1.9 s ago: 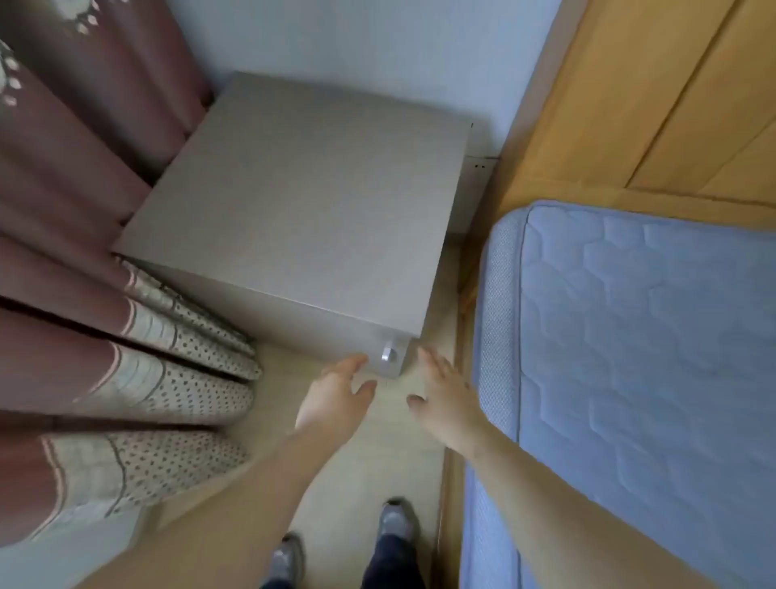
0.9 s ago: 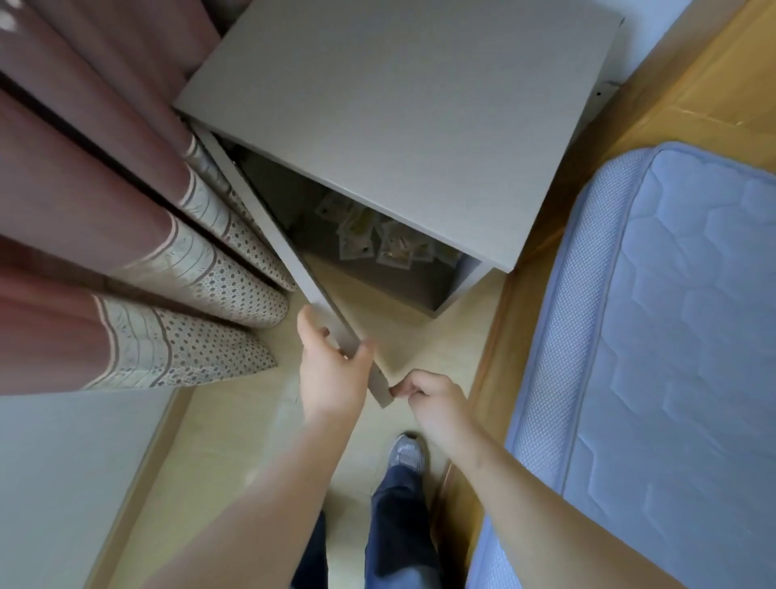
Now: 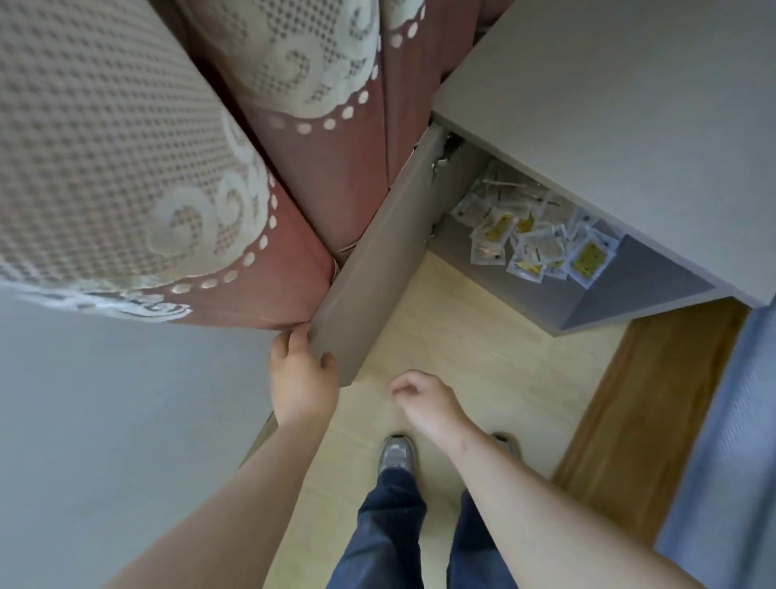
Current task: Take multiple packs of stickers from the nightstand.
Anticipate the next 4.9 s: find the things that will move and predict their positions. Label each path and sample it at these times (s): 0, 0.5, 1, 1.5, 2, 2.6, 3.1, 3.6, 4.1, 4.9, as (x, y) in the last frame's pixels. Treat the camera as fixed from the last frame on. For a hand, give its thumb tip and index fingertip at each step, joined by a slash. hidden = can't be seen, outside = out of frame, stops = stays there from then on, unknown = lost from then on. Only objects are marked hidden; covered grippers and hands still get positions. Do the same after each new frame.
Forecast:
gray nightstand door: (380, 259) (399, 228) stops
bunch of yellow and white sticker packs: hidden hidden (511, 244) (516, 242) (510, 248) (503, 259) (499, 271) (513, 272) (500, 271) (474, 270)
left hand: (322, 355)/(303, 325) (446, 302)/(445, 285) (470, 277)/(474, 262) (498, 253)/(496, 223) (487, 266)/(492, 247) (497, 277)/(495, 250) (483, 288)/(489, 280) (481, 273)/(491, 262) (489, 263)/(475, 258) (474, 272)/(470, 263)
right hand: (401, 388)/(385, 383) (492, 343)/(477, 336) (501, 300)/(505, 287) (520, 267)/(534, 248) (505, 279)/(512, 265) (493, 289)/(516, 254) (510, 309)/(513, 289) (541, 264)/(549, 261) (496, 279)/(520, 263) (489, 285)/(480, 280)

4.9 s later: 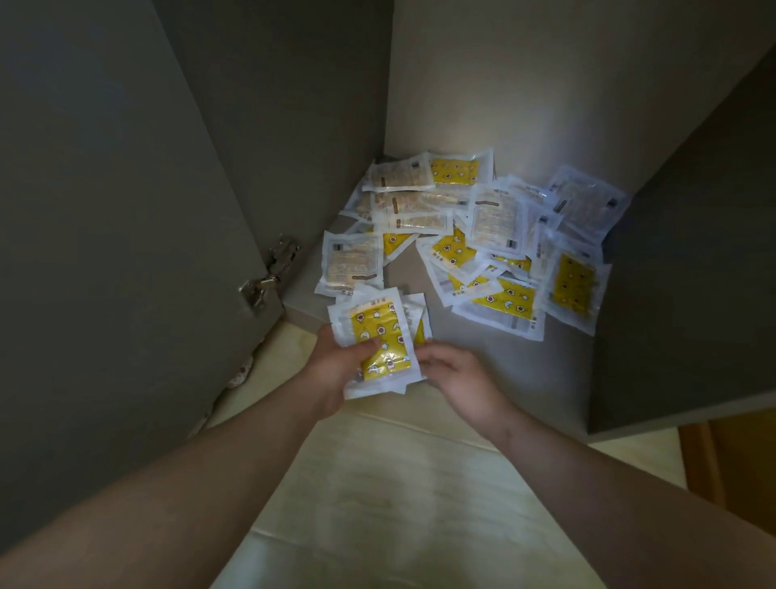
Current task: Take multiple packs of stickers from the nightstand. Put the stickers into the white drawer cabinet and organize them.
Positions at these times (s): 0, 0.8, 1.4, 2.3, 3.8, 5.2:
bunch of yellow and white sticker packs: (378, 341) (365, 394) hidden hidden hidden hidden
left hand: (381, 346)/(371, 330) (364, 403)/(359, 375) unknown
right hand: (418, 367)/(396, 360) (375, 392)/(398, 364) unknown

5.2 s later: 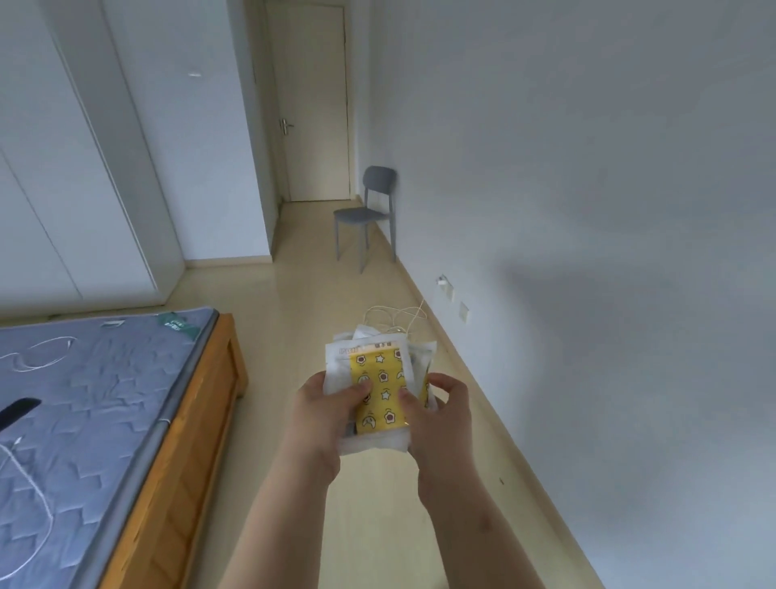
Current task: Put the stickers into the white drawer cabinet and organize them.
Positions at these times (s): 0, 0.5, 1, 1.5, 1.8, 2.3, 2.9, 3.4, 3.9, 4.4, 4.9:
bunch of yellow and white sticker packs: (378, 390) (351, 264) (288, 204) (277, 180) (250, 180) (182, 166) (92, 166) outside outside outside outside
left hand: (370, 382)/(363, 373) (345, 261)/(339, 255) (284, 203)/(280, 201) (274, 180)/(271, 180) (246, 180)/(243, 180) (178, 167)/(175, 165) (88, 166)/(84, 164) outside outside outside outside
right hand: (398, 388)/(422, 373) (361, 261)/(373, 252) (296, 201)/(304, 195) (283, 175)/(289, 172) (255, 176)/(259, 172) (187, 164)/(190, 160) (96, 165)/(98, 160) outside outside outside outside

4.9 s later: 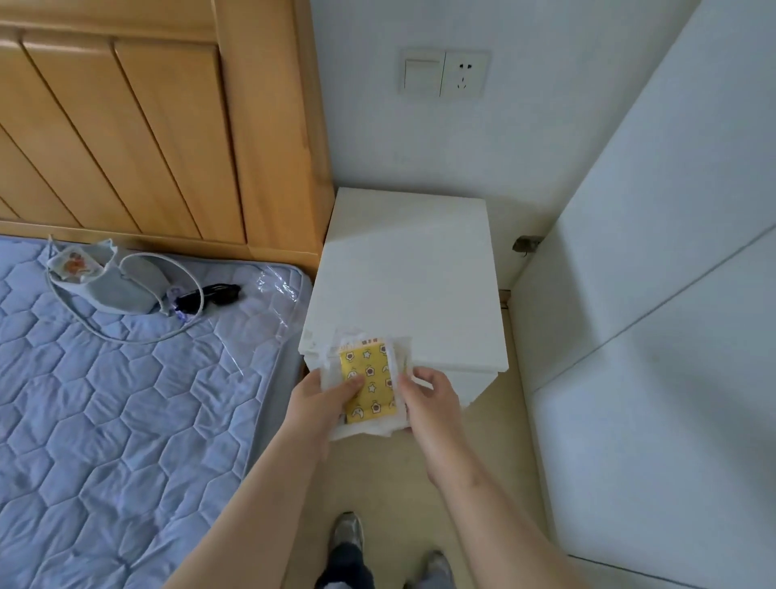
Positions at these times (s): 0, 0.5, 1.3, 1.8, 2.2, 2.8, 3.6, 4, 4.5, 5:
bunch of yellow and white sticker packs: (366, 383) (371, 365) (376, 385) (379, 425) (391, 426) (393, 441) (395, 444) (386, 448) (374, 435) (376, 438)
white cabinet drawer: (406, 383) (406, 383) (410, 389) (403, 426) (391, 436) stops
left hand: (361, 376)/(357, 370) (366, 361)/(360, 357) (372, 379)/(364, 374) (377, 417)/(365, 413) (388, 421)/(381, 417) (346, 434)/(350, 426) (347, 437)/(345, 431) (355, 449)/(361, 426) (348, 410)/(340, 400) (338, 430)/(337, 420)
right hand: (400, 373)/(409, 365) (441, 386)/(445, 367) (448, 405)/(447, 370) (448, 433)/(449, 448) (423, 401)/(406, 414) (416, 433)/(412, 450) (406, 441)/(410, 436) (399, 431)/(402, 430) (390, 427)/(392, 426) (396, 421)/(396, 419)

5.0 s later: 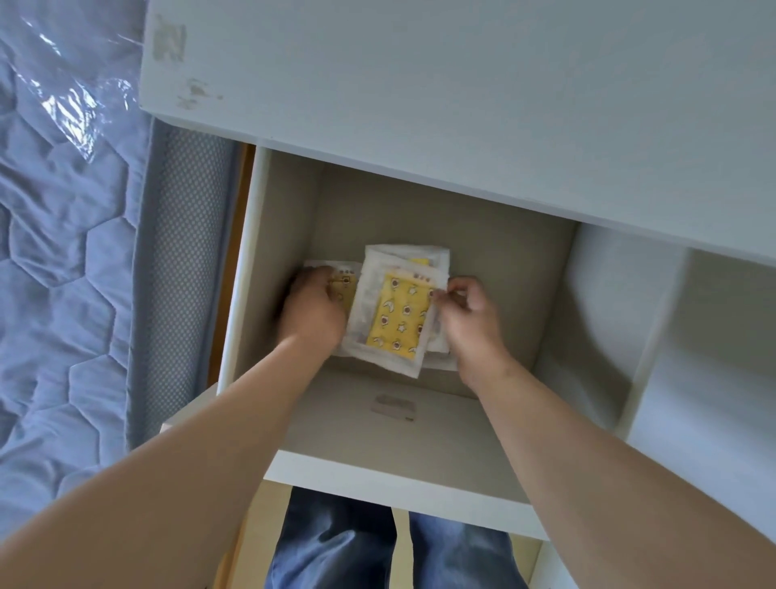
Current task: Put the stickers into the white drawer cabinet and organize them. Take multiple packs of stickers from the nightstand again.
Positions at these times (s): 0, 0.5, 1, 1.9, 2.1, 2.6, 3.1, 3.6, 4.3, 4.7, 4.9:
bunch of yellow and white sticker packs: (394, 311) (391, 317) (393, 342) (381, 337) (377, 340) (376, 347) (376, 347) (376, 347) hidden hidden hidden
left hand: (324, 285)/(326, 260) (365, 322)/(382, 257) (367, 334)/(383, 288) (365, 345)/(378, 275) (360, 342)/(373, 278) (340, 360)/(352, 271) outside/(20, 335) unknown
right hand: (436, 288)/(438, 290) (430, 325)/(425, 259) (446, 342)/(457, 322) (396, 337)/(398, 284) (393, 345)/(400, 300) (387, 357)/(436, 292) outside/(542, 333) unknown

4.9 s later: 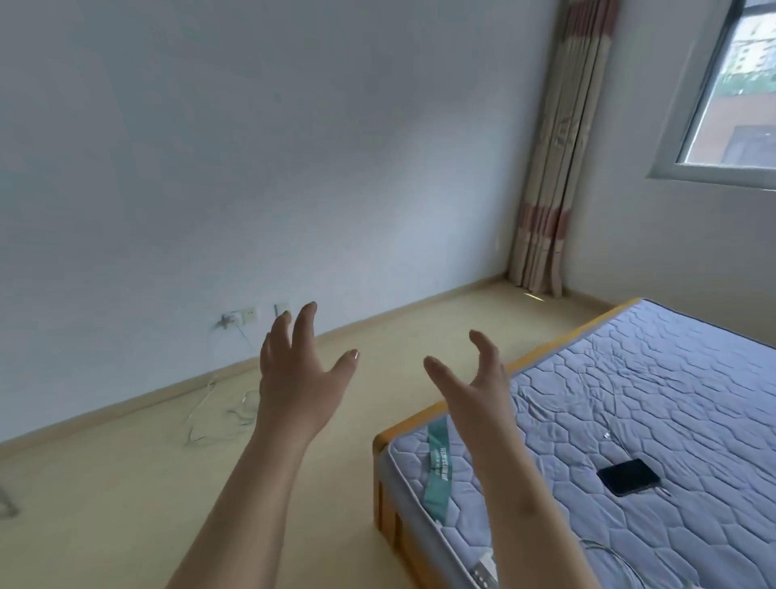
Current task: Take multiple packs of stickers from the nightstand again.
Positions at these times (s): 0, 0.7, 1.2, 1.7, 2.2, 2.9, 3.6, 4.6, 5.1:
left hand: (350, 343)/(309, 295) (256, 227)/(237, 207) (332, 221)/(321, 209) (394, 210)/(387, 201) (444, 200)/(441, 193) (516, 191)/(514, 183) (602, 193)/(605, 187) (744, 206)/(756, 202) outside
right hand: (428, 354)/(466, 320) (296, 229)/(321, 219) (355, 225)/(374, 220) (407, 213)/(422, 211) (450, 202)/(464, 202) (523, 196)/(536, 195) (606, 196)/(620, 197) (742, 211)/(758, 214) outside

